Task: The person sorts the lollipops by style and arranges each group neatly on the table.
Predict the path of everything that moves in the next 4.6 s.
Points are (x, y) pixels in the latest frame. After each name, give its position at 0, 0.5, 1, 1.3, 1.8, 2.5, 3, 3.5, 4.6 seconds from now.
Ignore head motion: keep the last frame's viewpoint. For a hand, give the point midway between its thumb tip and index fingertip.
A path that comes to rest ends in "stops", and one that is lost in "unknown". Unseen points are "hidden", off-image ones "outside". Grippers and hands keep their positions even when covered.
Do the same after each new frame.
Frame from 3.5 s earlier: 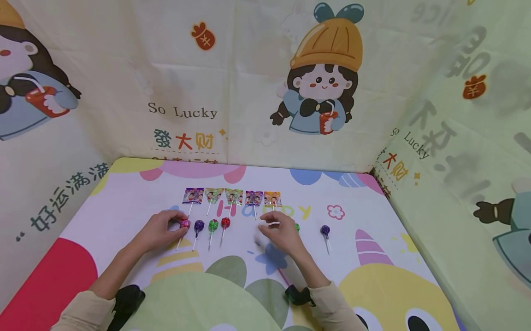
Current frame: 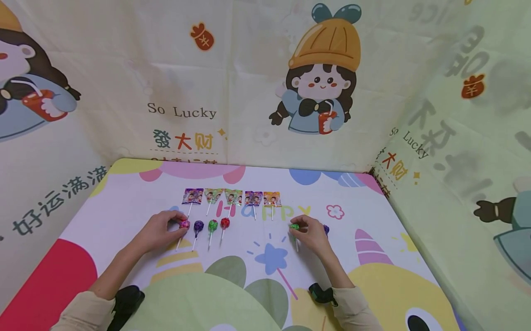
green round lollipop: (295, 230) (294, 228) (292, 225) (289, 225) (283, 223) (273, 222) (265, 223) (257, 224) (241, 225)
right hand: (291, 229) (291, 228) (288, 224) (285, 223) (279, 222) (268, 220) (260, 221) (252, 223) (236, 224)

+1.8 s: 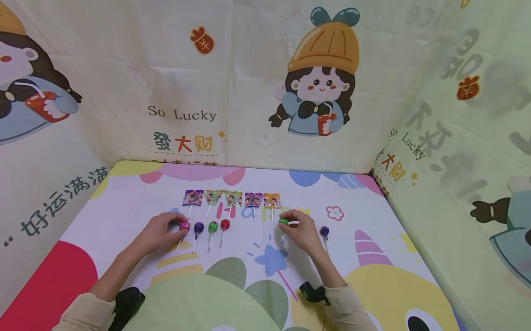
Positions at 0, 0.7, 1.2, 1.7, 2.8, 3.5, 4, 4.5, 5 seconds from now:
green round lollipop: (283, 224) (273, 223) (265, 224) (257, 225) (242, 226) (238, 225) stops
right hand: (279, 223) (268, 221) (260, 222) (252, 224) (236, 225) (231, 224) (231, 224) (232, 224) (241, 226)

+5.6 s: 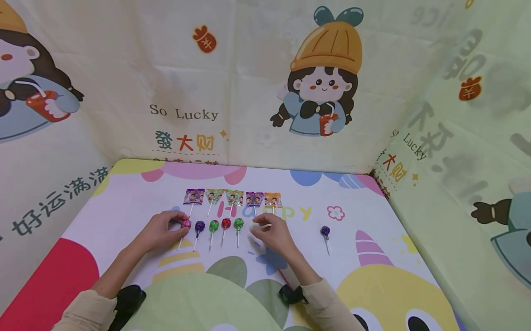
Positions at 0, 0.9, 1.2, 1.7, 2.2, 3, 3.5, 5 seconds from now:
right hand: (251, 228) (262, 231) (267, 231) (273, 230) (281, 229) (294, 226) (306, 224) (327, 229)

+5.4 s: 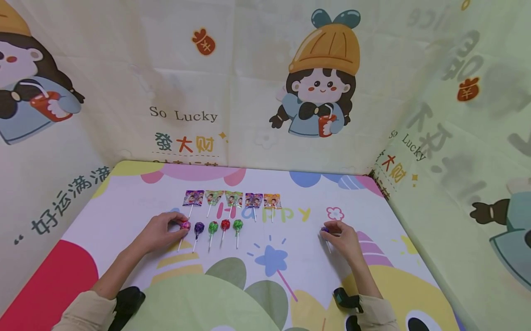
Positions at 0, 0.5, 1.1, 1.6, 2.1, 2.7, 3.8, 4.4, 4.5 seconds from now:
purple round lollipop: (324, 233) (324, 232) (324, 231) (320, 227) (312, 224) (299, 223) (279, 224) (268, 225) (267, 225)
right hand: (324, 231) (323, 232) (323, 230) (318, 226) (310, 224) (296, 221) (276, 223) (264, 224) (262, 224)

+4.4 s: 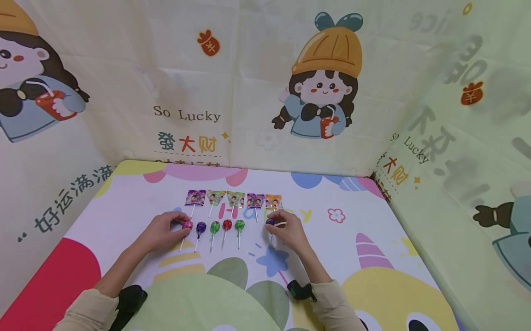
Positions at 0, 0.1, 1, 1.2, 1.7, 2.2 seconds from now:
purple round lollipop: (270, 225) (269, 225) (255, 227) stops
right hand: (266, 224) (264, 224) (249, 226) stops

